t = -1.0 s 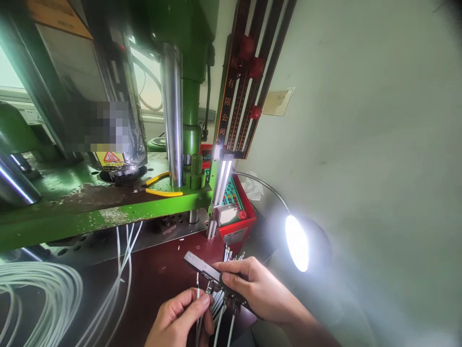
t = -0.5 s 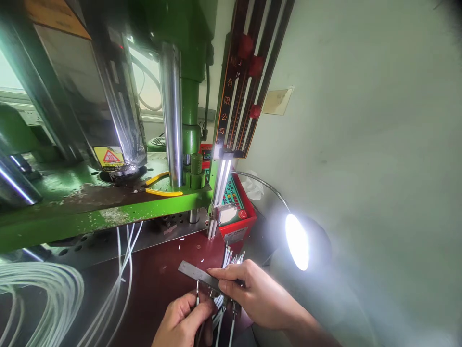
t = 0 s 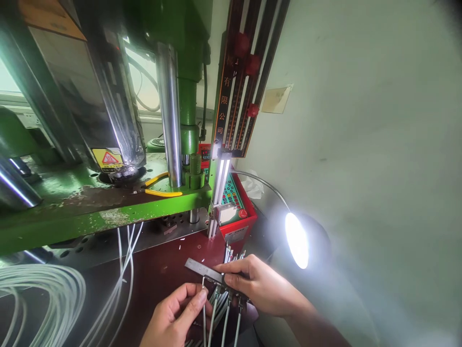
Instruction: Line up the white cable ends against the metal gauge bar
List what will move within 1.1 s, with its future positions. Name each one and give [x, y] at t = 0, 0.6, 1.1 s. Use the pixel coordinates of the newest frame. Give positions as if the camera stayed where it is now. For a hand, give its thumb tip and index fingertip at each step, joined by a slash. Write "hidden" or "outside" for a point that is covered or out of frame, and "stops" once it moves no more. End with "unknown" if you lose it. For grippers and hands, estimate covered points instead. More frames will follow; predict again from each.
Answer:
white cable with connector: [204, 313] [167, 307] [190, 313]
left hand: [209, 289]/[210, 305] [184, 269]/[183, 276] [205, 286]/[199, 311]

